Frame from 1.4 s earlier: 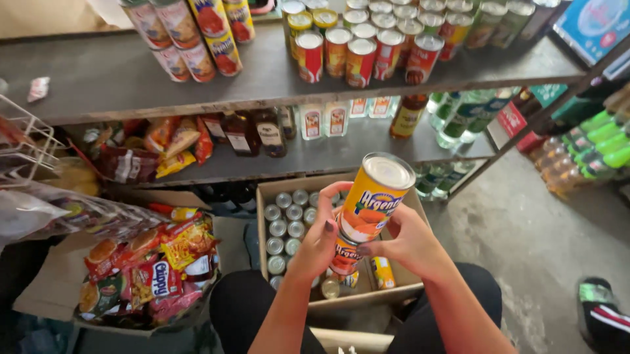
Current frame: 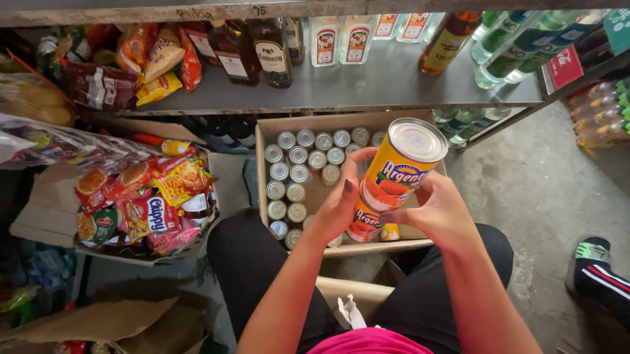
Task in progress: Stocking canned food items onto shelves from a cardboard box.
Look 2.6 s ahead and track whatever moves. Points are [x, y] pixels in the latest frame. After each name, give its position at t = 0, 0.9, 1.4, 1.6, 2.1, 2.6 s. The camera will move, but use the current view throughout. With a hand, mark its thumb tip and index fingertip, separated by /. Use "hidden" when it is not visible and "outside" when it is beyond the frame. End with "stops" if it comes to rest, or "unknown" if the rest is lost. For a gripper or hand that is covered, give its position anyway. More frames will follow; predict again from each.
stack of two Argentina cans: [392, 180] [382, 172] [392, 162] stops
left hand: [346, 182]/[374, 151] [385, 204]/[375, 156] [394, 200]/[368, 148] [398, 196]/[367, 149] stops
right hand: [383, 219]/[382, 180] [378, 204]/[381, 165] [379, 199]/[384, 160] [379, 199]/[387, 154] [382, 200]/[385, 157] [374, 201]/[380, 157]

